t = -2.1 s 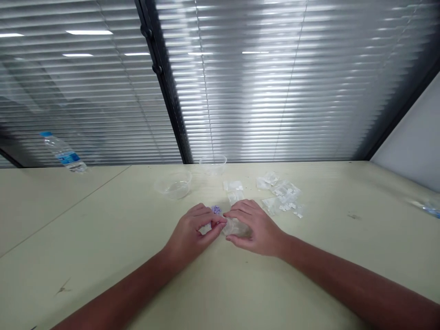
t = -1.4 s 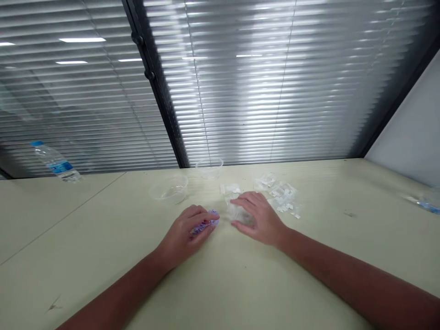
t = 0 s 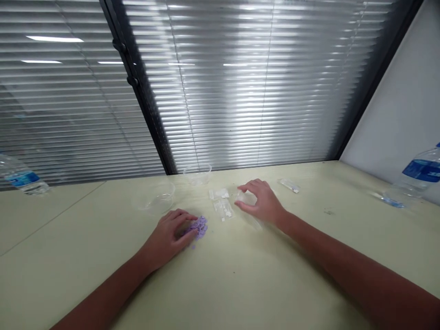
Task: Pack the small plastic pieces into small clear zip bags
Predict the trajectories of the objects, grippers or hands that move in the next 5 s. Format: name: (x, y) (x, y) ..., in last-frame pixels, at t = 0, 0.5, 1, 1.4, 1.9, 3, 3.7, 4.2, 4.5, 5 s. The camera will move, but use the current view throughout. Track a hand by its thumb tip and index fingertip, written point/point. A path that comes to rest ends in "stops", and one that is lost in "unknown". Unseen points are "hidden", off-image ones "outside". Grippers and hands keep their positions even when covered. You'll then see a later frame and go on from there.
small clear zip bag with white pieces: (245, 196) (225, 230) (224, 230) (222, 231) (220, 235) (265, 188) (279, 188) (290, 188) stops
small clear zip bag with white pieces: hidden (265, 192) (265, 192) (265, 192) (265, 192) hidden hidden hidden (268, 190) (254, 189)
left hand: (196, 230)/(198, 222) (195, 229)/(196, 229) (194, 226)/(195, 228) (201, 227)/(201, 231) (205, 235)/(211, 234) (192, 226)/(195, 227) stops
right hand: (237, 203)/(239, 192) (219, 245)/(215, 221) (219, 244)/(216, 222) (217, 247)/(213, 223) (215, 253)/(209, 226) (260, 172)/(257, 177) (262, 192)/(271, 189) (255, 194)/(260, 183) (260, 191)/(266, 186) (246, 193)/(251, 187)

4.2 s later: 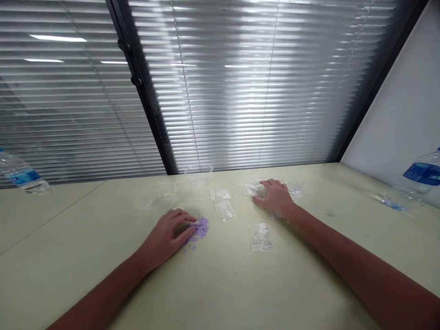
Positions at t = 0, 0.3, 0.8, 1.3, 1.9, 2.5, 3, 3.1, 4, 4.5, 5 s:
small clear zip bag with white pieces: hidden (269, 191) (256, 191) (228, 226) (225, 240) (224, 240) (224, 240) (224, 240) (230, 224) (268, 189) (285, 184)
left hand: (195, 227)/(196, 224) (195, 227)/(196, 224) (195, 228)/(195, 226) (193, 225)/(194, 228) (209, 240)/(210, 245) (209, 243)/(213, 244) (206, 241)/(216, 238) (206, 241)/(216, 238) (195, 225)/(195, 229) stops
right hand: (256, 196)/(261, 184) (261, 193)/(267, 188) (248, 194)/(253, 188) (221, 239)/(222, 224) (215, 261)/(211, 236) (215, 261)/(211, 232) (215, 261)/(210, 232) (215, 260)/(211, 232) (220, 238)/(218, 216) (263, 174)/(259, 180) (278, 183)/(281, 182)

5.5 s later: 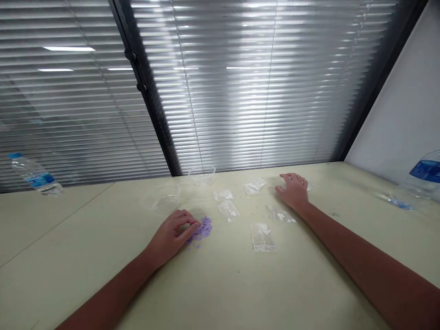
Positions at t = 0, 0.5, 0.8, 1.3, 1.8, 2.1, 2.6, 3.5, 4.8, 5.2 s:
small clear zip bag with white pieces: (262, 237) (262, 237) (245, 227) (245, 224) (245, 224) (245, 224) (245, 224) hidden hidden hidden
small clear zip bag with white pieces: (281, 215) (281, 215) (281, 215) (281, 215) (278, 223) (270, 220) (242, 217) (228, 243) (226, 238) (226, 236)
left hand: (198, 224)/(199, 229) (200, 226)/(199, 232) (199, 225)/(199, 231) (199, 225)/(199, 230) (200, 225)/(199, 231) (199, 225)/(199, 230) (199, 226)/(200, 232) (214, 257)/(222, 257) (212, 249)/(216, 254) (210, 246)/(217, 245)
right hand: (279, 186)/(280, 177) (255, 224)/(250, 218) (245, 213)/(244, 215) (250, 192)/(248, 198) (271, 233)/(271, 215) (263, 230)/(264, 216) (241, 229)/(239, 211) (226, 265)/(223, 243) (217, 264)/(214, 233) (218, 255)/(214, 233)

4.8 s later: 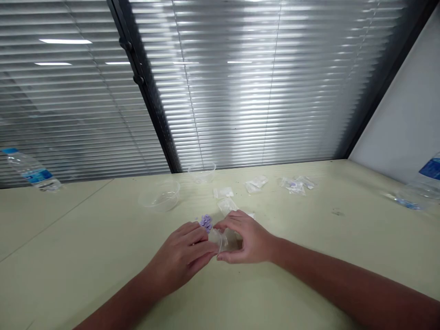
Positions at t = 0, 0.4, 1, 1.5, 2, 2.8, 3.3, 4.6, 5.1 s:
small clear zip bag with white pieces: (228, 241) (228, 239) (227, 232) (227, 233) (226, 235) stops
left hand: (213, 249)/(216, 254) (211, 245)/(217, 245) (199, 227)/(196, 227) (198, 226)/(195, 231) (204, 228)/(200, 234) (211, 241)/(208, 249) (211, 245)/(207, 252) (215, 250)/(208, 255) (214, 250)/(208, 255)
right hand: (218, 265)/(214, 232) (218, 255)/(215, 233) (221, 246)/(220, 227) (221, 248)/(221, 229) (220, 251)/(218, 230) stops

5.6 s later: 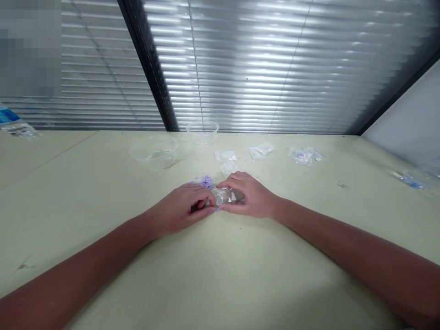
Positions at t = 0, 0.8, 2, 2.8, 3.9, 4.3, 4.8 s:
left hand: (213, 208)/(207, 212) (214, 209)/(208, 212) (214, 209)/(209, 211) (202, 188)/(202, 184) (199, 181)/(197, 185) (212, 191)/(208, 199) (215, 195)/(218, 196)
right hand: (221, 209)/(219, 192) (222, 209)/(220, 192) (222, 208)/(220, 191) (222, 200)/(221, 185) (222, 202)/(220, 187) (221, 206)/(218, 188) (221, 209)/(218, 190)

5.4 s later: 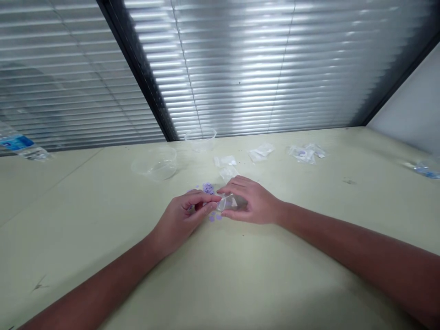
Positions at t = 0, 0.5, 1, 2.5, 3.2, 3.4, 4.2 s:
left hand: (215, 204)/(219, 202) (216, 207)/(217, 205) (214, 208)/(217, 208) (213, 209)/(217, 210) (214, 211)/(217, 212) (215, 212)/(218, 214) (216, 215)/(218, 215)

